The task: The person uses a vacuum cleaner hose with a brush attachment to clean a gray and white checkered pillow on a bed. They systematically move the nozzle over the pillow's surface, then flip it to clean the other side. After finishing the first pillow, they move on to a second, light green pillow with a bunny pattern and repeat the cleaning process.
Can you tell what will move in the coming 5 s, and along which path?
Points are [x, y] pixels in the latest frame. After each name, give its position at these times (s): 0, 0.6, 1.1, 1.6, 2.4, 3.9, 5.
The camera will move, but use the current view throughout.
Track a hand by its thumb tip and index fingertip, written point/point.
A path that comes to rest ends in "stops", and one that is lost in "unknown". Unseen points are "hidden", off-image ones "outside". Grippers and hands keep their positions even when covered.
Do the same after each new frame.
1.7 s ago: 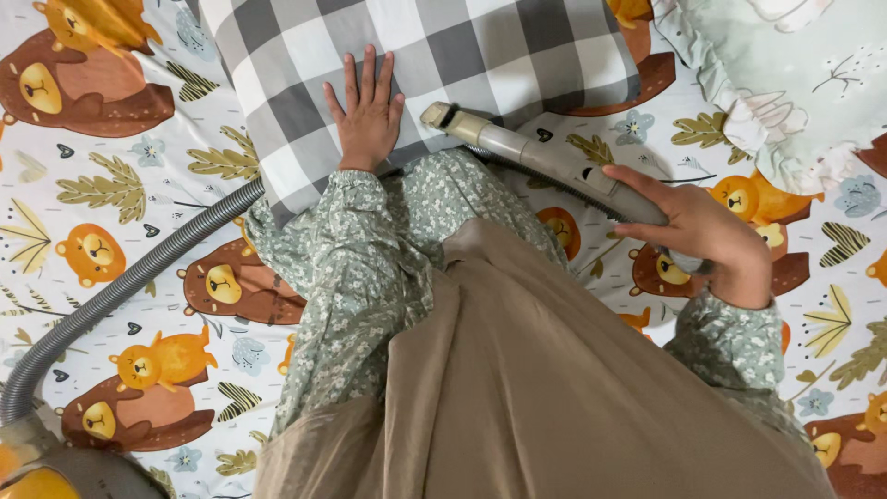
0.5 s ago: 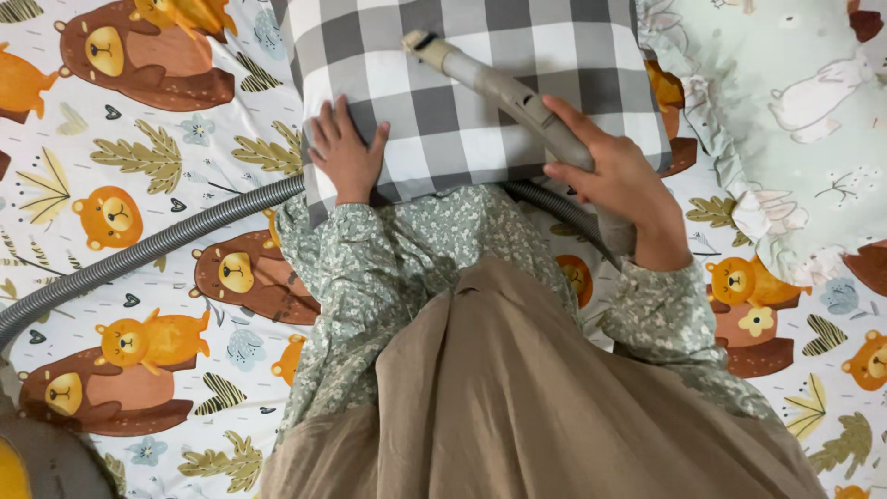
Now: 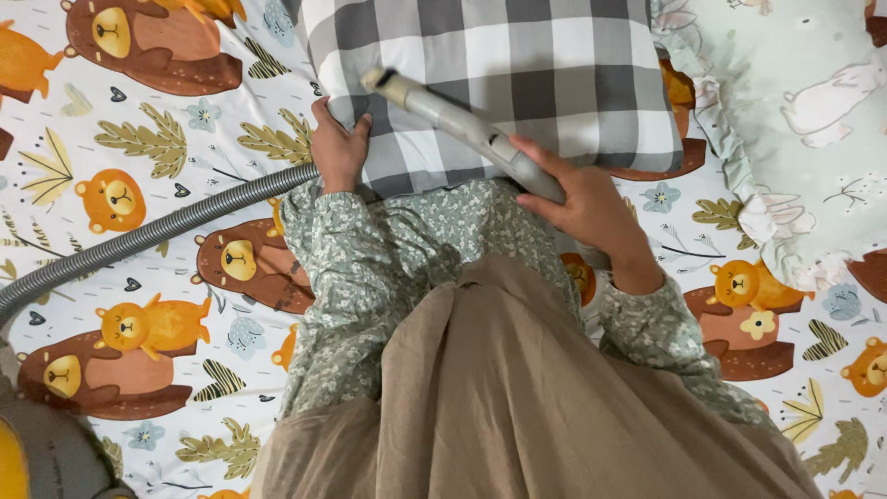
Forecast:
gray vacuum hose with brush nozzle: [492, 143] [580, 147] [664, 102] [655, 24] outside outside outside
gray and white checkered pillow: [485, 72] [472, 68] [453, 30] outside outside outside outside
left hand: [367, 116]/[327, 100] [350, 136]/[324, 140] [321, 56]/[308, 39] outside/[287, 20] outside outside outside
right hand: [517, 202]/[516, 133] [594, 220]/[612, 153] [643, 171]/[689, 108] [645, 109]/[681, 32] [793, 52]/outside [721, 16]/outside outside

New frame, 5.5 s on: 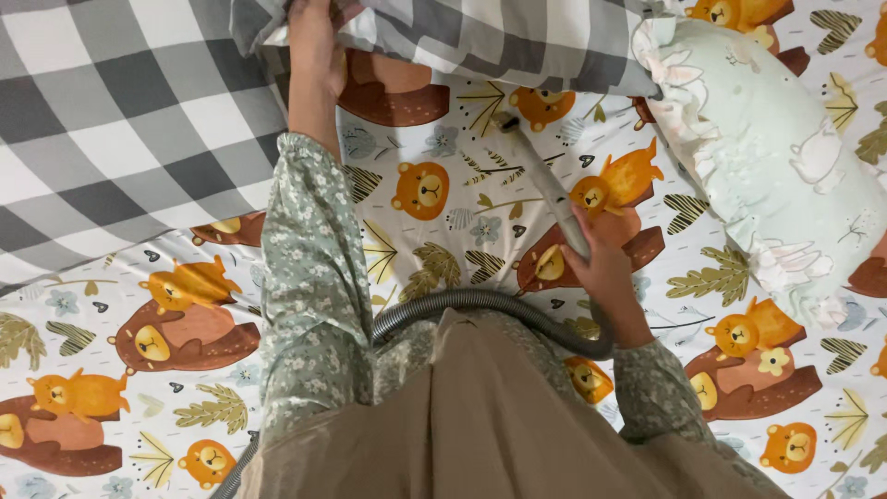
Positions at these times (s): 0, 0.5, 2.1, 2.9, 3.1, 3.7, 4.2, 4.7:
gray vacuum hose with brush nozzle: [557, 202] [576, 170] [497, 112] [540, 156] [505, 126] [458, 143] [379, 98] [368, 105]
gray and white checkered pillow: [464, 30] [467, 48] [429, 37] [433, 45] [436, 46] [450, 49] [469, 54] [477, 58]
left hand: outside [412, 69]/[400, 69] [366, 19]/[365, 12] [354, 44]/[350, 29] [340, 56]/[345, 24] [334, 56]/[342, 37] [336, 58]/[339, 48] [334, 68]/[344, 48]
right hand: [560, 251]/[574, 204] [570, 214]/[592, 171] [503, 155]/[508, 103] [546, 196]/[552, 149] [509, 163]/[515, 114] [480, 189]/[475, 142] [399, 138]/[390, 85] [382, 141]/[371, 89]

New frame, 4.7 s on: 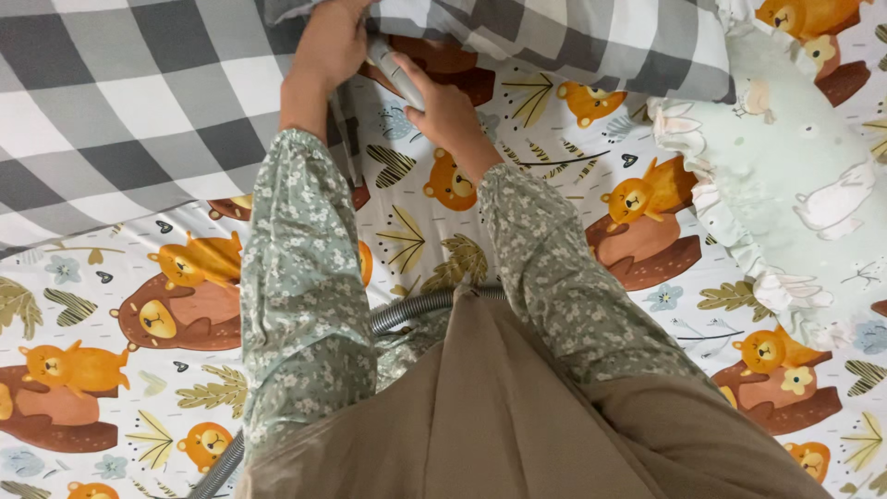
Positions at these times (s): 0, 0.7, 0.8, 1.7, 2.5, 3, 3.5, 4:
gray vacuum hose with brush nozzle: [392, 69] [431, 150] [438, 156] [469, 207] [471, 119] [619, 184] [691, 220] [572, 194]
gray and white checkered pillow: [520, 28] [517, 44] [518, 43] [512, 47] [507, 45] [486, 52] [502, 52] [509, 50]
left hand: [357, 21]/outside [379, 69]/[398, 39] [381, 79]/[398, 50] [380, 95]/[394, 67] [372, 72]/[382, 50] [358, 95]/[366, 105] [368, 143]/[367, 145] [438, 120]/[438, 131]
right hand: [403, 111]/[397, 51] [456, 198]/[445, 145] [461, 202]/[446, 147] [498, 251]/[480, 200] [486, 169]/[485, 113] [624, 236]/[646, 184] [707, 283]/[720, 226] [602, 242]/[596, 191]

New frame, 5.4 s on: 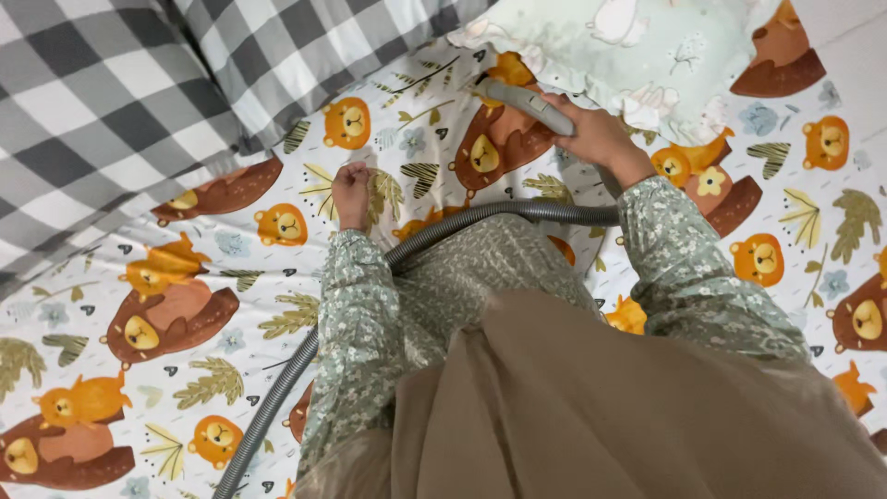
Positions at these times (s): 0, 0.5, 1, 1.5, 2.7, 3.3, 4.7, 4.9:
gray vacuum hose with brush nozzle: [531, 105] [610, 62] [600, 47] [607, 50] [527, 107] [630, 74] [500, 143] [450, 159]
light green ruffled bunny pillow: [617, 42] [617, 42] [629, 7] [629, 31] [380, 84] [399, 111] [392, 134] [393, 133]
left hand: [362, 168]/[363, 162] [468, 55]/[470, 51] [504, 4]/outside [505, 13]/[500, 6] [264, 187]/[239, 175] [320, 235]/[320, 224] [298, 203]/[274, 196] [285, 209]/[296, 220]
right hand: [553, 142]/[541, 92] [613, 110]/[628, 55] [601, 97]/[616, 49] [605, 96]/[620, 46] [554, 153]/[544, 102] [638, 154]/[661, 92] [544, 188]/[519, 133] [498, 196]/[467, 145]

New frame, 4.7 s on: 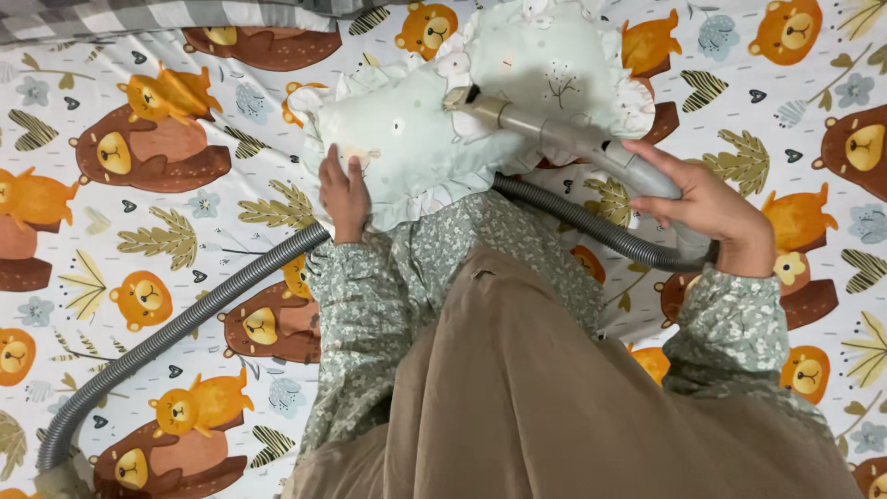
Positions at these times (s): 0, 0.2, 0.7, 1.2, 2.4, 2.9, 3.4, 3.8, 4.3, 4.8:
gray vacuum hose with brush nozzle: [599, 148] [549, 155] [586, 173] [514, 183] [439, 127] [490, 107] [430, 77] [549, 96] [607, 100] [625, 151]
light green ruffled bunny pillow: [478, 111] [475, 108] [473, 95] [475, 95] [478, 81] stops
left hand: [355, 161]/[331, 147] [338, 163]/[344, 176] [343, 165]/[327, 164] [345, 180]/[337, 175] [390, 174]/[372, 141] [406, 144]/[386, 114] [414, 161]/[397, 118] [421, 146]/[385, 111] [470, 122]/[452, 72] [442, 110]/[416, 72]
right hand: [634, 208]/[622, 142] [589, 207]/[573, 145] [627, 228]/[611, 167] [567, 223]/[538, 172] [491, 167]/[462, 115] [529, 164]/[512, 95] [472, 132]/[452, 66] [588, 166]/[585, 93] [616, 172]/[630, 98] [646, 225]/[655, 153]

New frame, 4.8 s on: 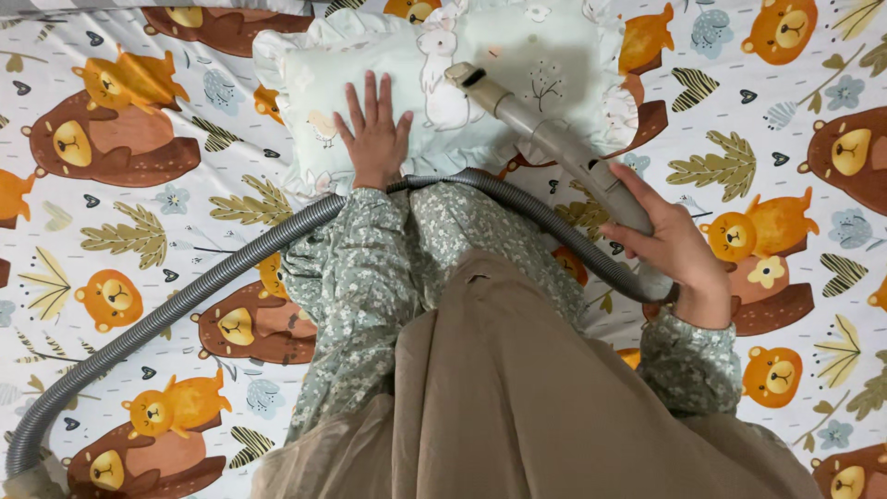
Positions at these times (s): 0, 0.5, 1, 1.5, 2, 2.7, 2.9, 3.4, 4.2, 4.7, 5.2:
gray vacuum hose with brush nozzle: [582, 162] [434, 164] [458, 182] [442, 168] [425, 142] [595, 151] [592, 121] [644, 123] [591, 152] [605, 163] [566, 185]
light green ruffled bunny pillow: [450, 86] [450, 86] [450, 86] [450, 86] [450, 86] [450, 86] [450, 86] [450, 86] [450, 86] [446, 86] [414, 99]
left hand: [410, 116]/[384, 78] [382, 176]/[348, 144] [375, 185]/[346, 152] [364, 189]/[338, 164] [366, 191]/[340, 162] [434, 122]/[420, 85] [476, 119]/[472, 74] [463, 128]/[465, 78] [405, 155]/[384, 83] [357, 144]/[296, 136] [304, 155]/[287, 142]
right hand: [603, 235]/[611, 165] [468, 223]/[453, 164] [496, 236]/[481, 178] [492, 221]/[474, 160] [461, 193]/[446, 129] [614, 216]/[627, 152] [601, 190]/[625, 127] [642, 191]/[675, 133] [605, 219]/[616, 153] [623, 230]/[633, 163] [616, 240]/[601, 181]

